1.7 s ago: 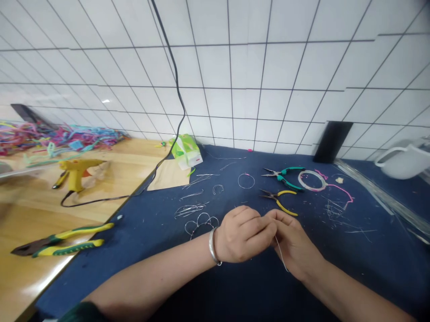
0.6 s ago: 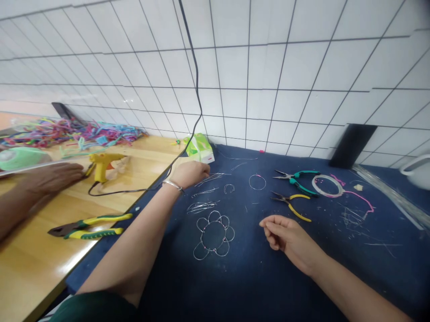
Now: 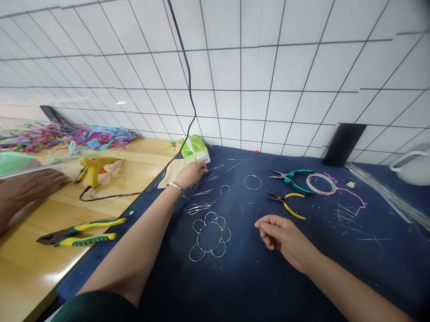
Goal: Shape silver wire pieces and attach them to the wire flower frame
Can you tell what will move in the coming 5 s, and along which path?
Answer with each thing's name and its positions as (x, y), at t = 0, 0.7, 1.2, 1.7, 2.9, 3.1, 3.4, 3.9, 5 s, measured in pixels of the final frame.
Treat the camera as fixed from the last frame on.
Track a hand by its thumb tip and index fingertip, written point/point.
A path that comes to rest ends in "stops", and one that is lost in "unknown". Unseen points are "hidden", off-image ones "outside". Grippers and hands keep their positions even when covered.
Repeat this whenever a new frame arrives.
short silver wire piece: (214, 168) (261, 202) (269, 207) (276, 215) (271, 214) (254, 198) (257, 203) (261, 206) (260, 210)
left hand: (208, 171)/(208, 170) (243, 193)/(249, 196) (254, 209)/(258, 213) (263, 225)/(266, 231) (284, 232)/(282, 236) (268, 212)/(266, 213) (268, 215)/(266, 217) (271, 216)/(270, 218) (264, 208)/(264, 212)
right hand: (263, 225)/(258, 228) (280, 210)/(274, 204) (287, 211)/(278, 209) (293, 212)/(281, 206) (289, 209)/(285, 204) (278, 224)/(276, 222) (276, 225)/(272, 223) (272, 222)/(269, 227) (277, 227)/(271, 231)

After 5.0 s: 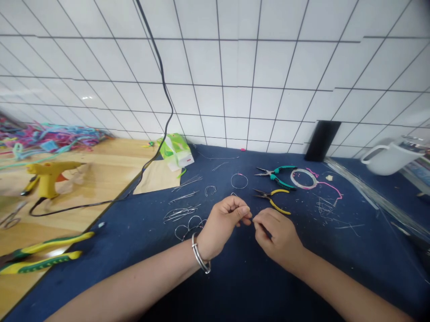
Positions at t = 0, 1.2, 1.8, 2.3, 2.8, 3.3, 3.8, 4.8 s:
short silver wire piece: (245, 209) (263, 224) (233, 187) (184, 195) hidden hidden hidden hidden
short silver wire piece: hidden hidden hidden hidden hidden (191, 178) (202, 172) (252, 209)
left hand: (249, 207)/(248, 211) (265, 248)/(271, 247) (218, 198)/(222, 197) (185, 185)/(183, 185) (185, 180)/(186, 175) (184, 176)/(185, 178) (194, 173)/(199, 175) (237, 212)/(244, 212)
right hand: (262, 225)/(256, 231) (264, 215)/(264, 223) (251, 218)/(246, 221) (247, 226)/(242, 228) (247, 226)/(242, 228) (246, 226)/(242, 229) (249, 221)/(246, 222) (265, 214)/(259, 216)

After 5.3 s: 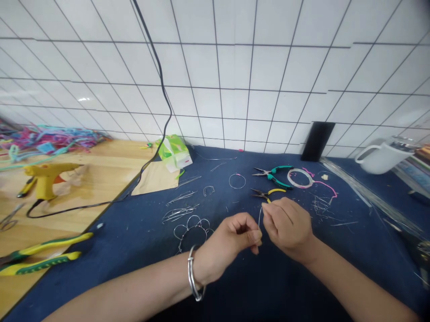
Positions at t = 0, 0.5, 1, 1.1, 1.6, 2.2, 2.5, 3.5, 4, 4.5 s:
short silver wire piece: (260, 217) (241, 202) (243, 206) (245, 208) (263, 247) (265, 249) (265, 247) (209, 187) (180, 196) hidden
left hand: (263, 234)/(259, 238) (251, 216)/(250, 218) (246, 210)/(247, 213) (246, 211)/(248, 214) (248, 234)/(260, 234) (249, 238)/(260, 236) (249, 238)/(258, 236) (195, 191)/(198, 195) (178, 182)/(177, 183) (182, 180)/(182, 174)
right hand: (267, 213)/(264, 211) (258, 211)/(255, 217) (251, 218)/(251, 226) (251, 219)/(252, 227) (251, 224)/(253, 234) (249, 224)/(253, 232) (249, 225)/(254, 232) (242, 224)/(235, 226) (239, 229)/(234, 231) (238, 229)/(233, 232)

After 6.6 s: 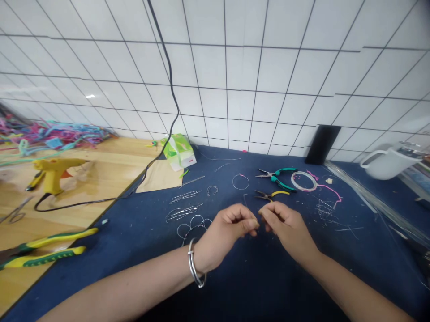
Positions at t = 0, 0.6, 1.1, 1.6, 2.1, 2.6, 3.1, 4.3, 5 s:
short silver wire piece: (249, 209) (252, 218) (253, 233) (262, 255) (254, 245) (188, 193) (183, 193) hidden hidden
short silver wire piece: hidden hidden hidden hidden (189, 179) (189, 179) (189, 179) (191, 172) (250, 210)
left hand: (258, 224)/(256, 226) (249, 218)/(252, 224) (246, 229)/(257, 235) (256, 246)/(259, 242) (245, 230)/(246, 228) (187, 189)/(185, 190) unknown
right hand: (264, 212)/(260, 218) (254, 225)/(251, 232) (253, 228)/(255, 239) (251, 230)/(254, 235) (249, 226)/(248, 233) (244, 230)/(238, 233) (244, 231)/(237, 234) (243, 235)/(237, 237) (263, 216)/(255, 214)

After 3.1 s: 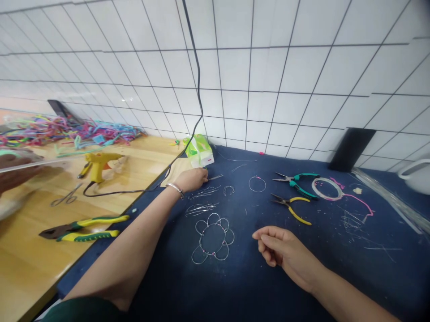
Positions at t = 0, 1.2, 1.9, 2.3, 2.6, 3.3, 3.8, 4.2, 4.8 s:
short silver wire piece: (213, 178) (213, 172) (275, 217) (277, 218) (282, 221) (289, 229) (273, 208) (284, 246) (281, 247)
right hand: (263, 237)/(256, 239) (262, 240)/(256, 241) (284, 223)/(275, 220) (287, 223)/(279, 219) (291, 223)/(284, 216) (288, 221)/(280, 214) (276, 230)/(274, 238) (277, 230)/(277, 241) (273, 228)/(269, 234)

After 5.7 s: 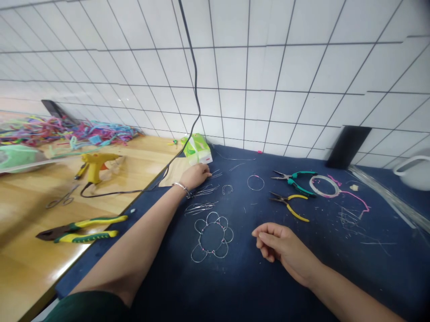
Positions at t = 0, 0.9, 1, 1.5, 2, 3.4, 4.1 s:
short silver wire piece: (213, 174) (213, 169) (215, 166) (265, 215) (268, 221) (267, 223) (287, 282)
left hand: (211, 174)/(210, 171) (212, 172)/(210, 168) (213, 169)/(211, 167) (253, 213)/(260, 216) (255, 219)/(258, 223) (266, 213)/(268, 218) (273, 265)/(283, 270)
right hand: (261, 234)/(255, 236) (261, 236)/(254, 237) (263, 233)/(256, 234) (276, 222)/(271, 215) (278, 225)/(276, 231) (270, 233)/(268, 243) (271, 236)/(272, 244)

